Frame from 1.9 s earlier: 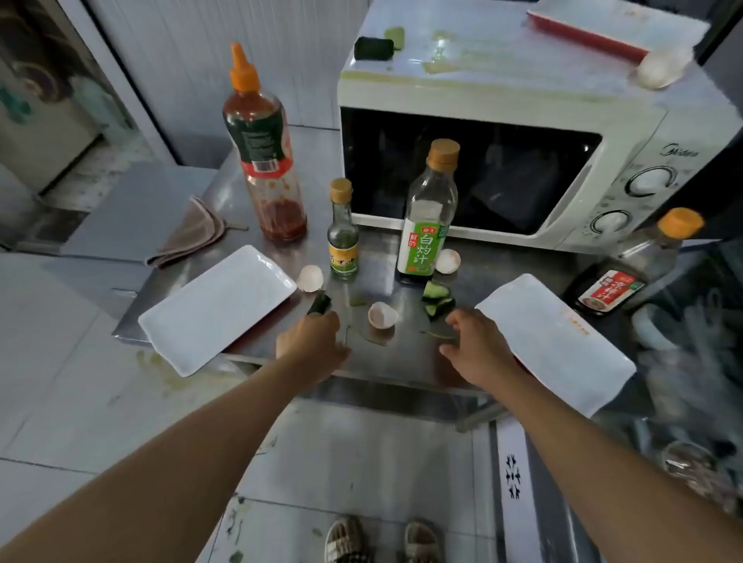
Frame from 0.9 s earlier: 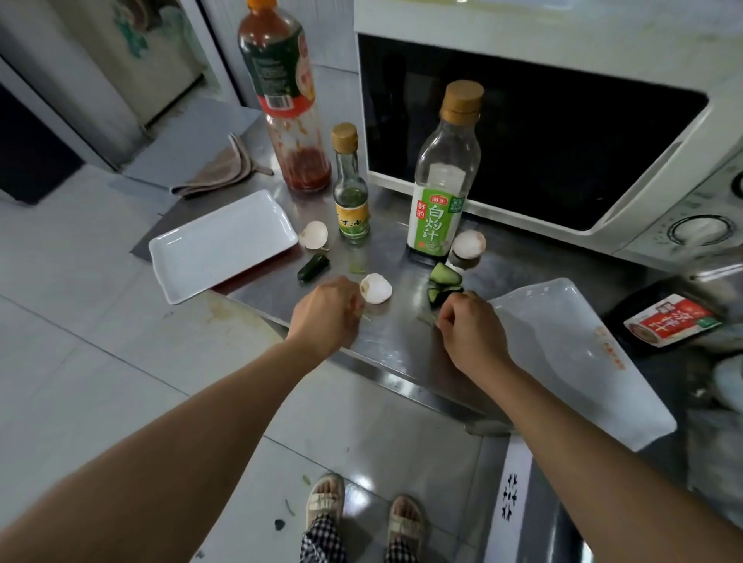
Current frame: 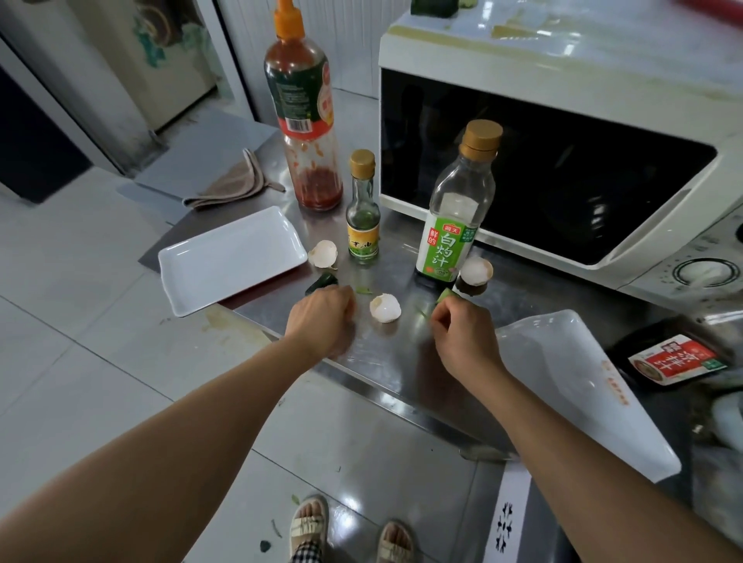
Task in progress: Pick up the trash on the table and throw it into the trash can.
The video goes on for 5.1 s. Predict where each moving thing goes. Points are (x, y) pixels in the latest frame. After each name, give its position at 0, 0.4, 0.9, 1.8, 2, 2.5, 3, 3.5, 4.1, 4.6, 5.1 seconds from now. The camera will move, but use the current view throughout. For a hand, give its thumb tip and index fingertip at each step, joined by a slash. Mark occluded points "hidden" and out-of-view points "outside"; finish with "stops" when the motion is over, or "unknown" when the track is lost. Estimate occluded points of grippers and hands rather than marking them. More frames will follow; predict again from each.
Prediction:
bunch of thin green vegetable stems: hidden hidden hidden hidden hidden hidden (332, 294) (313, 253) (315, 251) (307, 263) (298, 290)
single thin green stem: (424, 313) hidden hidden (414, 307) (416, 307) (418, 308) (399, 275) (372, 231) (315, 241) hidden hidden
left hand: (341, 313)/(347, 312) (357, 291)/(361, 288) (349, 293)/(356, 285) (358, 299)/(353, 301) (359, 306)/(355, 303) (346, 300)/(352, 301) (336, 282)/(339, 273) (311, 240)/(326, 238) (294, 227)/(341, 235) (306, 235)/(325, 242) (310, 267)/(317, 262)
right hand: (436, 315)/(436, 322) (425, 309)/(425, 314) (422, 311)/(422, 315) (426, 312)/(426, 318) (429, 312)/(430, 318) (430, 315)/(431, 322) (415, 295)/(414, 301) (390, 233)/(386, 238) (330, 237)/(318, 233) (376, 273)/(375, 245) (380, 328)/(385, 284)

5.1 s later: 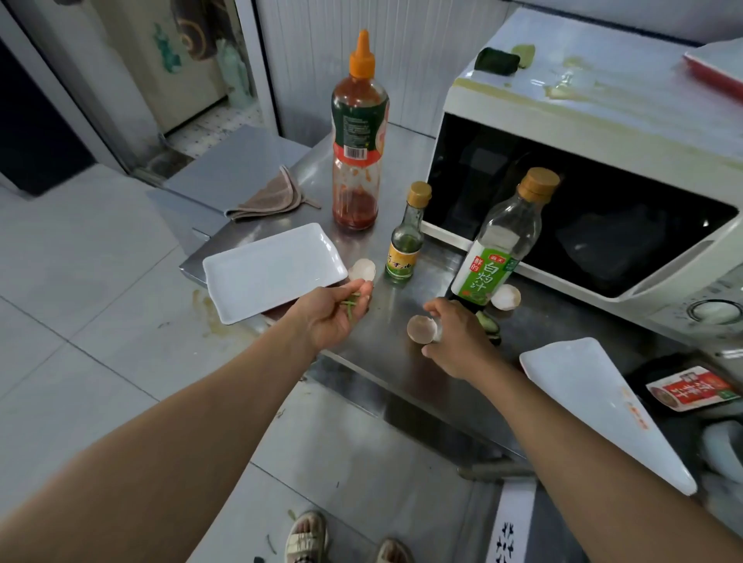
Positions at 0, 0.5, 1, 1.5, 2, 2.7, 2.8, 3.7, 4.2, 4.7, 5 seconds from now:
bunch of thin green vegetable stems: (349, 305) (327, 304) (309, 283) (302, 270) (306, 270) (385, 278) (403, 282) (440, 308) (434, 311) (468, 295) (510, 262)
white eggshell half: (421, 330) (416, 327) (377, 280) (358, 267) (361, 267) (465, 300) (490, 306) (508, 294) (517, 299) (576, 287) (640, 259)
left hand: (361, 284)/(370, 280) (335, 285)/(348, 281) (314, 266)/(323, 263) (309, 253)/(314, 250) (313, 254)/(319, 250) (400, 260)/(410, 260) (417, 265)/(428, 265) (444, 291)/(457, 288) (441, 293)/(454, 291) (477, 272)/(494, 275) (508, 220)/(551, 239)
right hand: (421, 345)/(425, 303) (410, 338)/(412, 304) (366, 288)/(374, 266) (355, 271)/(359, 257) (357, 265)/(362, 258) (451, 310)/(461, 289) (481, 311)/(488, 295) (503, 308)/(506, 288) (515, 309)/(519, 283) (574, 301)/(575, 270) (632, 278)/(640, 231)

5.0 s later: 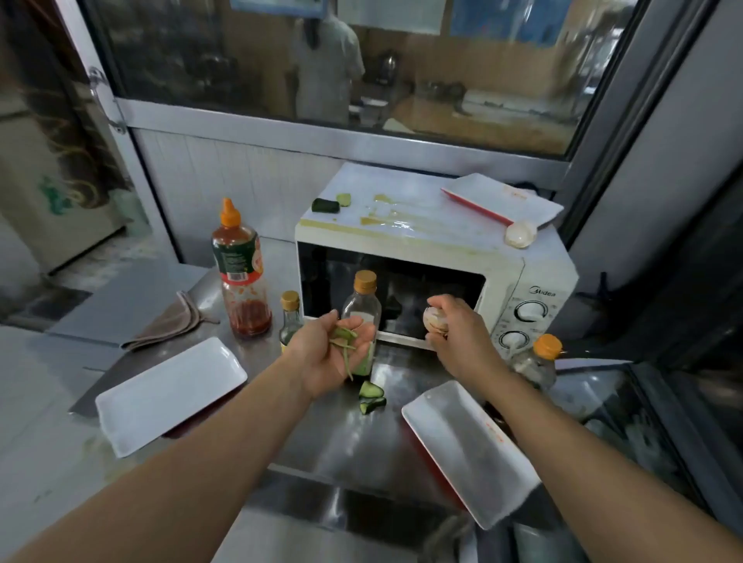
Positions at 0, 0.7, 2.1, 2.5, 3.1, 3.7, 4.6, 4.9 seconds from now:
bunch of thin green vegetable stems: (344, 341) (422, 260) (427, 242) (428, 244) (426, 243) (405, 239) (338, 298) (331, 376)
white eggshell half: (434, 319) (528, 235) (511, 226) (509, 230) (508, 229) (485, 214) (443, 275) (456, 361)
left hand: (339, 313)/(361, 322) (427, 236)/(440, 243) (432, 223)/(445, 227) (433, 225)/(446, 229) (431, 224)/(444, 229) (409, 219)/(422, 224) (350, 268)/(357, 276) (347, 341)/(353, 360)
right hand: (432, 333)/(429, 302) (521, 249)/(523, 227) (509, 233)/(505, 219) (503, 234)/(504, 228) (506, 236)/(503, 224) (484, 220)/(480, 208) (435, 283)/(439, 260) (444, 368)/(454, 340)

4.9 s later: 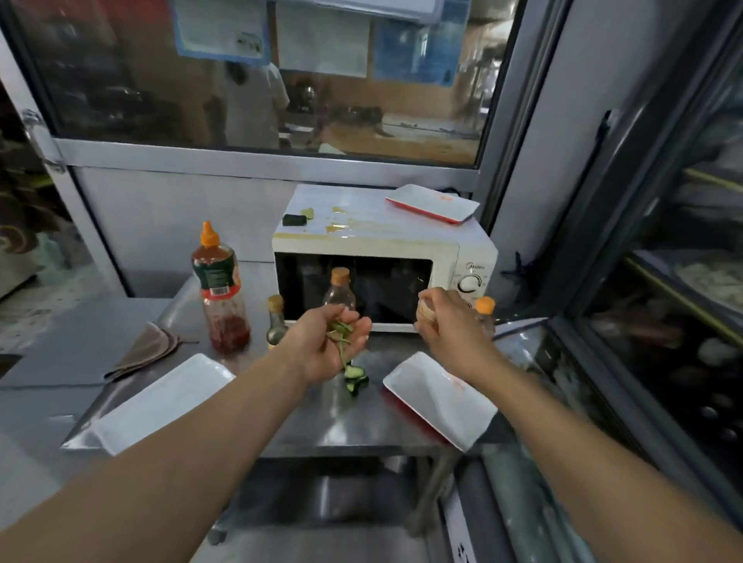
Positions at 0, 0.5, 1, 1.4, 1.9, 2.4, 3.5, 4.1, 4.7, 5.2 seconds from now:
bunch of thin green vegetable stems: (340, 333) (448, 441) outside outside hidden hidden hidden hidden hidden hidden
white eggshell half: (426, 310) (560, 432) outside hidden hidden hidden hidden hidden hidden hidden
left hand: (346, 308)/(357, 316) (461, 405)/(477, 428) outside outside unknown
right hand: (419, 315)/(422, 296) (542, 439)/(547, 407) outside unknown

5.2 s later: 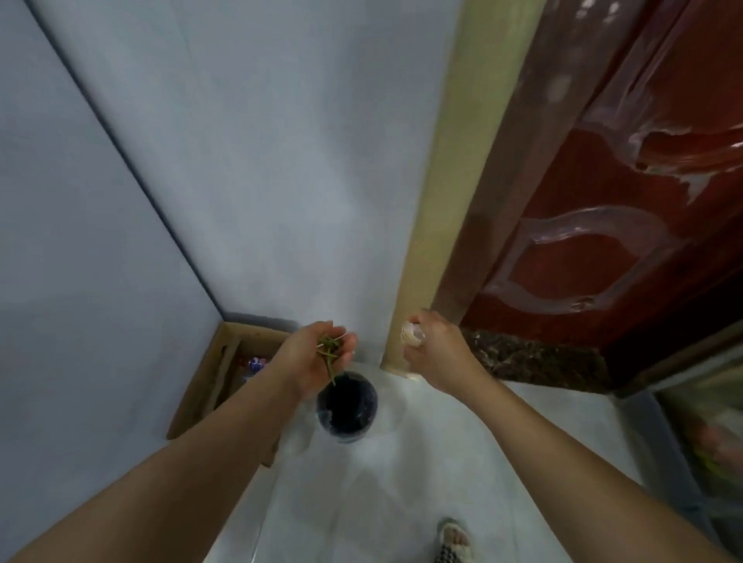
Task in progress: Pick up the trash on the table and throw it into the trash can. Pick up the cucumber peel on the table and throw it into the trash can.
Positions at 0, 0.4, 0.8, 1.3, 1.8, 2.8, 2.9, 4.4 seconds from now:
bunch of thin green vegetable stems: (329, 349) (372, 335) (345, 327) (344, 355) (345, 402) hidden hidden hidden
white eggshell half: (412, 334) (422, 303) (382, 296) (361, 329) (354, 377) (356, 415) stops
left hand: (335, 326)/(345, 333) (367, 312)/(380, 313) (338, 307)/(351, 304) (330, 343)/(341, 337) (335, 394)/(342, 388) (340, 406)/(334, 409) (342, 406)/(331, 411) (349, 375)/(305, 380)
right hand: (406, 345)/(408, 326) (424, 312)/(421, 292) (382, 301)/(375, 283) (367, 335)/(353, 320) (362, 384)/(348, 374) (359, 406)/(343, 396) (361, 405)/(345, 395) (366, 344)/(322, 335)

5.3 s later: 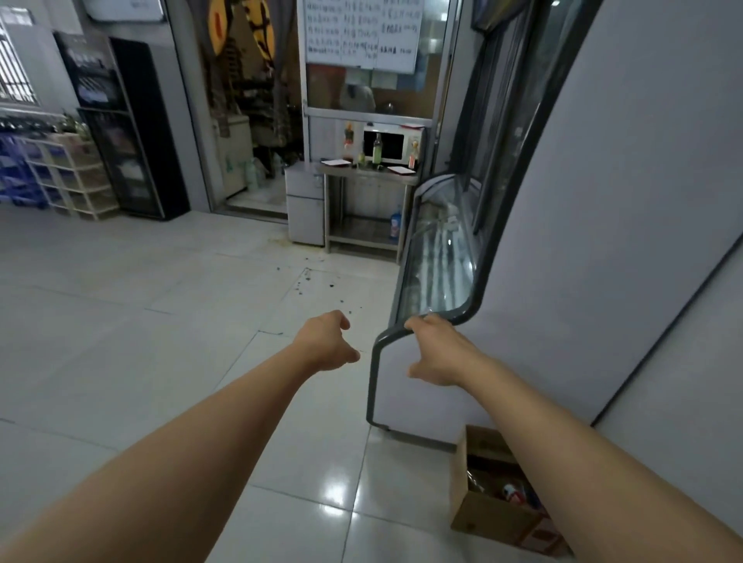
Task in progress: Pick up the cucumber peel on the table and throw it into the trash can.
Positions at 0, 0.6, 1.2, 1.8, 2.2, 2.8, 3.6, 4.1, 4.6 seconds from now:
left hand: (358, 353)/(346, 324) (288, 264)/(283, 242) (284, 211)/(282, 198) (294, 179)/(295, 170) (319, 163)/(319, 157) (339, 148)/(339, 143) (362, 146)/(360, 143) (363, 151)/(360, 148) (356, 159)/(355, 157)
right hand: (406, 367)/(406, 320) (319, 265)/(325, 233) (307, 213)/(313, 195) (313, 181)/(321, 168) (336, 165)/(341, 154) (351, 149)/(355, 141) (377, 146)/(378, 139) (380, 150)/(381, 144) (374, 157)/(378, 154)

